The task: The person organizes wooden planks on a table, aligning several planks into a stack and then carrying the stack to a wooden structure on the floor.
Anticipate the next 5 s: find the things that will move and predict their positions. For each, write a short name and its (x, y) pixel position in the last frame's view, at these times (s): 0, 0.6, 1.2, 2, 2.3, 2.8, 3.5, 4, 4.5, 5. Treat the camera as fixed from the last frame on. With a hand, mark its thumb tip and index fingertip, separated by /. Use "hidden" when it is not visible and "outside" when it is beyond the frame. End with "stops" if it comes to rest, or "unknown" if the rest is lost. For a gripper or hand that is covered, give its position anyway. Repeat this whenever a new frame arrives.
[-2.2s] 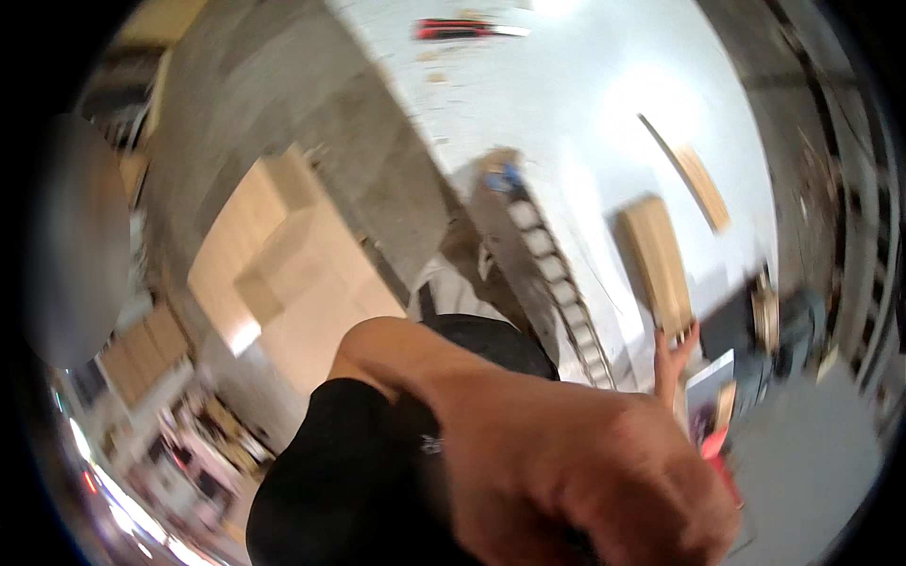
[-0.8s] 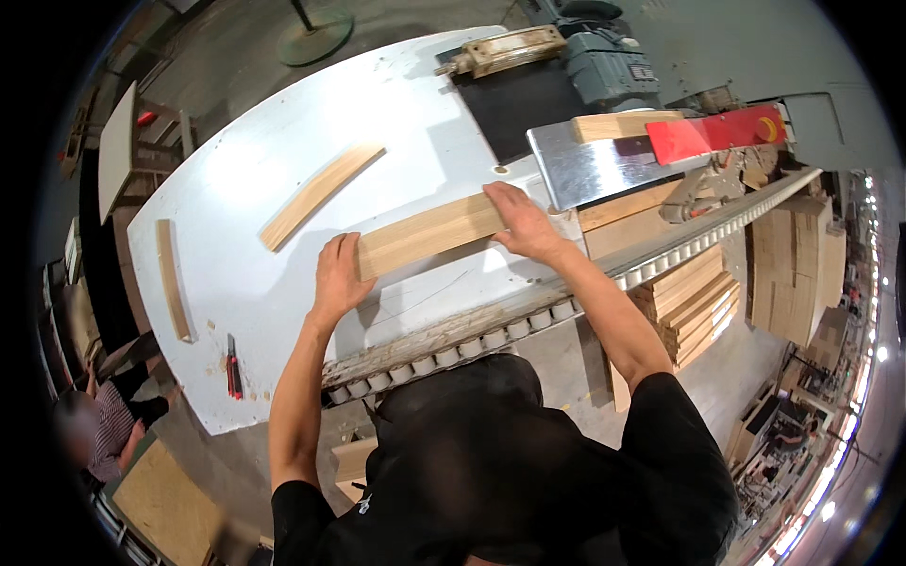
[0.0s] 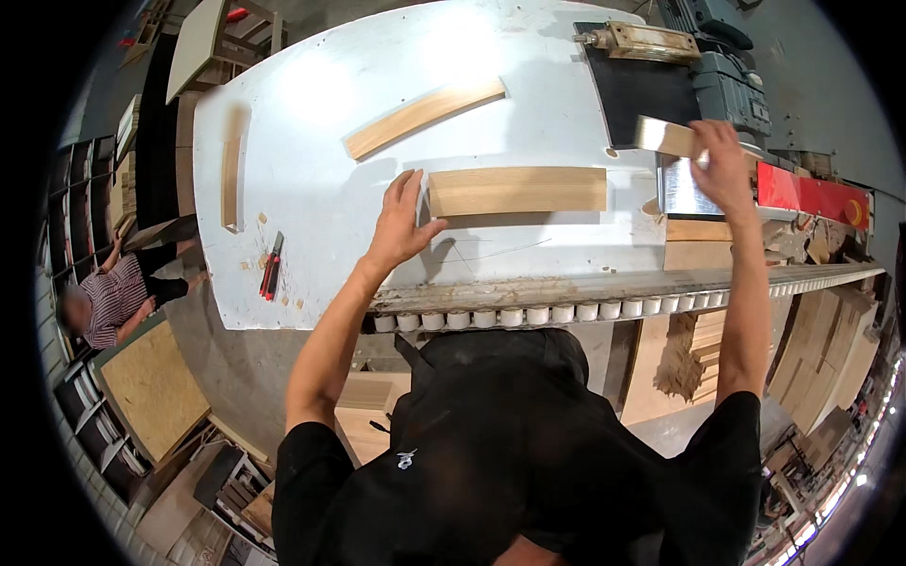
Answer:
stack of wooden planks: (518, 191) (516, 183) (547, 182) (527, 187) (529, 188) (529, 192) (533, 193) (514, 202) (517, 187) (515, 187)
wooden plank: (687, 141) (517, 159) hidden hidden hidden hidden hidden hidden hidden hidden
wooden plank: hidden hidden (740, 157) (740, 157) (740, 157) (740, 157) (683, 138) (522, 164) hidden hidden
left hand: (442, 224)/(419, 173) (468, 195)/(438, 147) (502, 218)/(488, 152) (475, 223)/(459, 159) (476, 225)/(460, 159) (473, 226)/(461, 163) (479, 223)/(461, 157) (447, 172)/(445, 158) (428, 184)/(420, 160) (433, 182)/(419, 158)
right hand: (699, 155)/(693, 124) (505, 163)/(497, 152) (608, 212)/(608, 192) (590, 207)/(593, 181) (590, 212)/(592, 189) (601, 203)/(612, 175) (687, 149)/(683, 118) (512, 175)/(510, 166) (619, 171)/(631, 149) (613, 169)/(606, 155)

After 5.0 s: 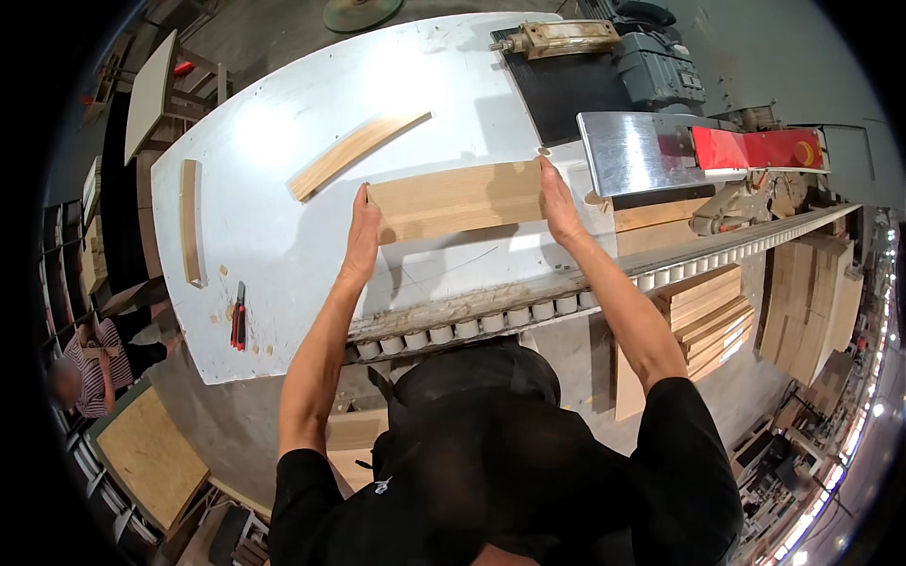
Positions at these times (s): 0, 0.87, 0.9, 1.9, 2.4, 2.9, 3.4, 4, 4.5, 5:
stack of wooden planks: (457, 201) (455, 201) (452, 203) (436, 199) (419, 233) (362, 505) (434, 533) (453, 534) (448, 548) (444, 520)
left hand: (379, 206)/(366, 186) (407, 246)/(396, 176) (409, 250)/(391, 175) (405, 257)/(368, 184) (394, 269)/(359, 204) (410, 499)/(363, 478) (494, 507)/(479, 496) (510, 508)/(512, 495) (491, 527)/(487, 508) (478, 499)/(478, 487)
right hand: (547, 168)/(541, 157) (526, 219)/(508, 156) (528, 221)/(510, 156) (531, 208)/(550, 149) (548, 219)/(532, 150) (369, 402)/(322, 352) (401, 502)/(384, 483) (420, 514)/(408, 498) (409, 520)/(408, 508) (414, 501)/(414, 495)

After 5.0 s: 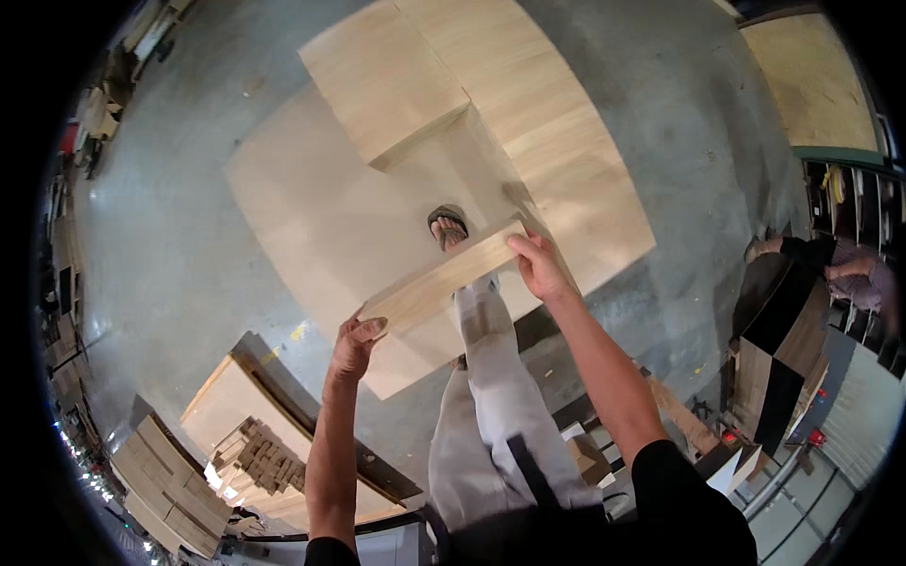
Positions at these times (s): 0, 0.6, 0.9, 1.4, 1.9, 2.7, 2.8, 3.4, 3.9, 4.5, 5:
stack of wooden planks: (442, 280) (422, 150) (429, 140) (434, 140) (433, 139) (433, 139) (433, 139) (433, 139) hidden hidden hidden
left hand: (376, 326)/(378, 308) (374, 196)/(379, 198) (379, 190)/(381, 190) (377, 184)/(382, 183) (381, 180)/(382, 178) unknown
right hand: (511, 241)/(504, 223) (466, 142)/(466, 142) (466, 135)/(466, 136) (468, 132)/(467, 134) (463, 138)/(460, 145) (565, 533)/(560, 523) (548, 543)/(545, 531) outside/(567, 559) outside outside outside

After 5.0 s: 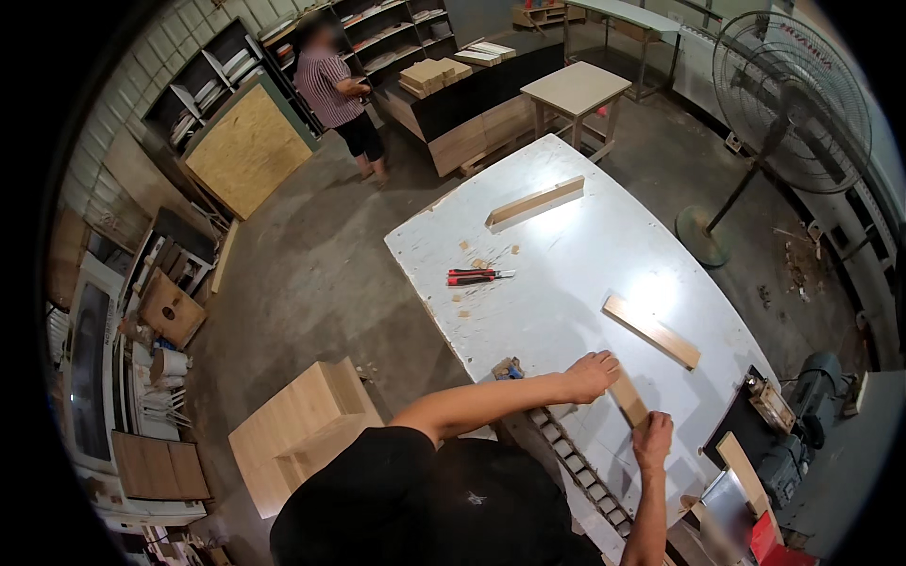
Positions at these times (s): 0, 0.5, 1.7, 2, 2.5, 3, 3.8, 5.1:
wooden plank: (627, 396) (660, 413) (638, 412) (629, 411) stops
wooden plank: (745, 477) (745, 477) (634, 407) (640, 410) (637, 404) hidden hidden hidden
wooden plank: hidden hidden (760, 490) (760, 490) (746, 481) (700, 411) (633, 405) hidden
wooden plank: hidden hidden hidden hidden hidden (766, 476) (766, 476) (737, 449)
left hand: (604, 391)/(615, 376) (594, 386)/(600, 384) (597, 399)/(610, 387) (595, 396)/(609, 385) (611, 399)/(624, 392) (623, 424)/(652, 408) (597, 393)/(620, 348) (601, 399)/(632, 386)
right hand: (640, 432)/(652, 415) (704, 461)/(728, 446) (644, 455)/(646, 459) (647, 460)/(642, 460) (759, 504)/(772, 476) (708, 448)/(724, 429) (664, 442)/(682, 438) (717, 455)/(734, 438)

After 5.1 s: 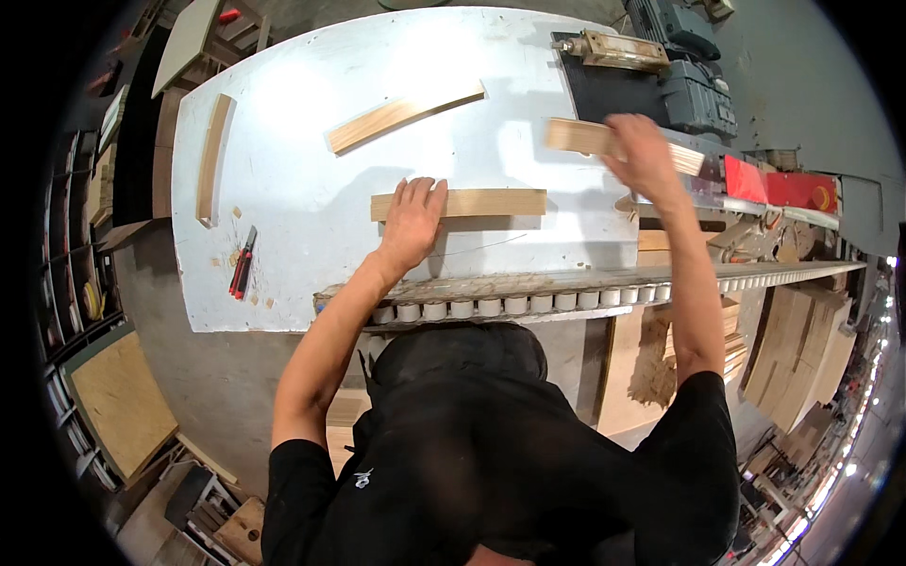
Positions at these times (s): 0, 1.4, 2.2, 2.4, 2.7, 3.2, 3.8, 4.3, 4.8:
wooden plank: (623, 146) (491, 195) hidden hidden hidden hidden hidden hidden hidden
wooden plank: hidden (692, 152) (692, 152) (692, 152) (692, 152) (695, 152) (562, 153) (451, 186) hidden
left hand: (436, 222)/(445, 183) (429, 222)/(424, 176) (440, 220)/(440, 180) (438, 220)/(441, 182) (437, 218)/(439, 181) (434, 215)/(442, 183) (453, 204)/(442, 157) (402, 199)/(398, 181) (418, 231)/(412, 173)
right hand: (610, 155)/(612, 125) (494, 191)/(505, 178) (534, 214)/(528, 196) (533, 217)/(530, 196) (530, 220)/(527, 199) (663, 164)/(671, 127) (538, 163)/(520, 138) (440, 217)/(443, 178) (477, 232)/(492, 179)

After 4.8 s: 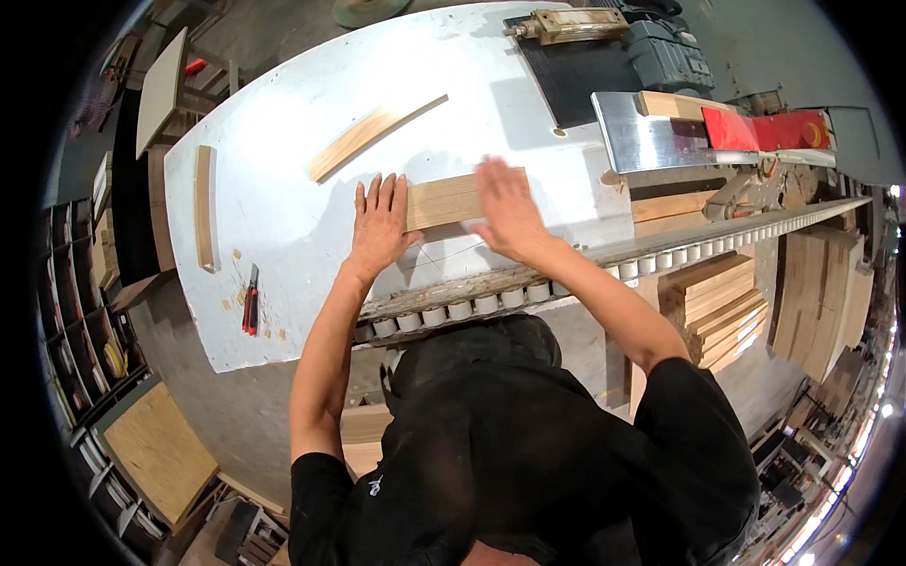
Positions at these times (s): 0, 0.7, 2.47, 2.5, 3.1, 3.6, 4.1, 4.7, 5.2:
wooden plank: (685, 108) (685, 108) (464, 150) (459, 155) (452, 172) (454, 172) (452, 174) (446, 175) (441, 177)
wooden plank: hidden hidden (680, 109) (680, 109) (680, 109) (680, 109) (680, 109) (601, 95) (449, 163)
right hand: (476, 226)/(482, 169) (532, 214)/(541, 182) (441, 154)/(430, 144) (437, 160)/(426, 151) (534, 198)/(535, 174) (539, 204)/(534, 178) (554, 194)/(551, 164) (600, 109)/(589, 76) (427, 166)/(425, 159)

